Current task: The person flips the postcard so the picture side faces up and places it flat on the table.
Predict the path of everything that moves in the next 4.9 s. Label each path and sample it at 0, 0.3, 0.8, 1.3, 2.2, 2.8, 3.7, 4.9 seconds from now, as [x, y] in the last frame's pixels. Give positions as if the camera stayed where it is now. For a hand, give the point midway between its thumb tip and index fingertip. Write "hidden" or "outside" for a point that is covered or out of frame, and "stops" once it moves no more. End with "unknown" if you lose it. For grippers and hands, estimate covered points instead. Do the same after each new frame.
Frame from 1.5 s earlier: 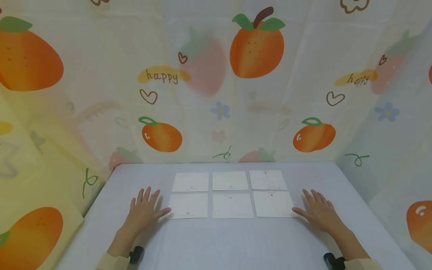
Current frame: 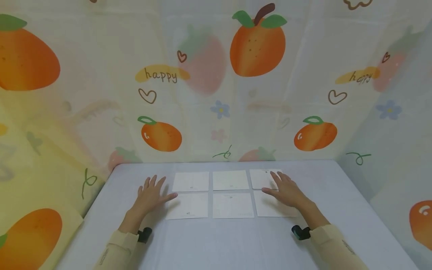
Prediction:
left hand: [167, 186] [169, 184] [172, 181] [174, 179] [176, 175] [176, 174] [174, 178] [172, 179]
right hand: [263, 181] [255, 178] [244, 175] [234, 173] [217, 172] [208, 171] [202, 174] [206, 177]

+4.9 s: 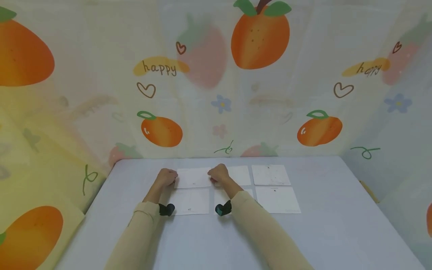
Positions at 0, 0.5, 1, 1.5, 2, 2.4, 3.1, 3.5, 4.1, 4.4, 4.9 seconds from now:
left hand: [173, 175] [172, 172] [171, 169] [169, 167] [167, 167] [167, 168] [169, 173] [171, 174] stops

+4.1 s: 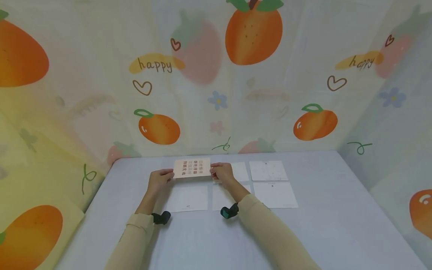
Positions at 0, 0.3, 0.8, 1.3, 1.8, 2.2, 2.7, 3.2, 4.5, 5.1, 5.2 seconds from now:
peach postcard with red text: [192, 168] [190, 172] [187, 168] [187, 168] [172, 171] stops
white postcard with dark green text: [238, 172] [238, 172] [238, 172] [238, 172] [238, 172] [238, 172] [238, 172] [238, 172] [238, 172] [226, 172] [227, 172]
left hand: [170, 172] [168, 173] [168, 174] [169, 177] [170, 173] [179, 170] [191, 168] [200, 169] [210, 173] stops
right hand: [206, 168] [205, 170] [204, 173] [204, 173] [207, 167] [213, 161] [227, 160] [236, 164] [240, 169] [242, 172] [241, 172]

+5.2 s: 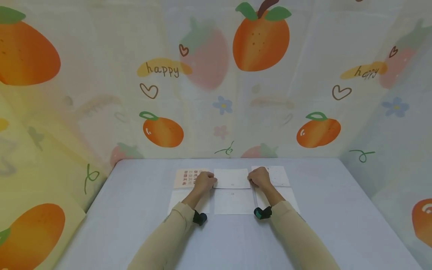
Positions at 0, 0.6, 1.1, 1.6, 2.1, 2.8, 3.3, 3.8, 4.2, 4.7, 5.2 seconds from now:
white postcard with dark green text: [232, 178] [234, 176] [232, 172] [232, 168] [233, 168] [233, 170] [233, 172] [233, 173] stops
left hand: [211, 177] [211, 173] [209, 168] [210, 167] [209, 167] [208, 168] [209, 169] [209, 172] [211, 176] [211, 180] [209, 174]
right hand: [245, 178] [246, 173] [246, 170] [246, 167] [247, 167] [247, 167] [247, 169] [246, 172] [246, 174] [245, 175] [253, 171]

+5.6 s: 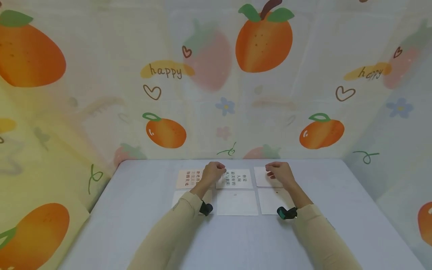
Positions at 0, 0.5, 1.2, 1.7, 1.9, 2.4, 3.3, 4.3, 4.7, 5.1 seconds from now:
dark blue postcard: [265, 178] [265, 178] [265, 178] [265, 178] [272, 176] [272, 176] [272, 172] [271, 167] stops
left hand: [221, 169] [240, 169] [252, 178] [254, 178] [254, 178] [252, 176] [251, 172] [250, 167] stops
right hand: [262, 166] [272, 166] [283, 173] [282, 175] [283, 175] [285, 175] [286, 169] [286, 162] [290, 161] [290, 164]

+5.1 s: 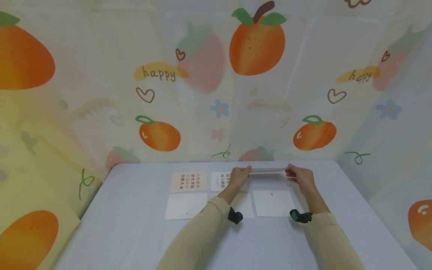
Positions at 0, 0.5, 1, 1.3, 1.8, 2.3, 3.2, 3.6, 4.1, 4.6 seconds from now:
dark blue postcard: [269, 170] [267, 171] [266, 170] [267, 172] [267, 173] [265, 177] stops
left hand: [245, 168] [244, 170] [245, 170] [246, 170] [246, 174] [244, 179] [246, 183] [245, 182] [230, 182] [214, 189]
right hand: [284, 165] [282, 167] [282, 168] [282, 170] [281, 173] [280, 176] [281, 179] [275, 179] [263, 183] [243, 189]

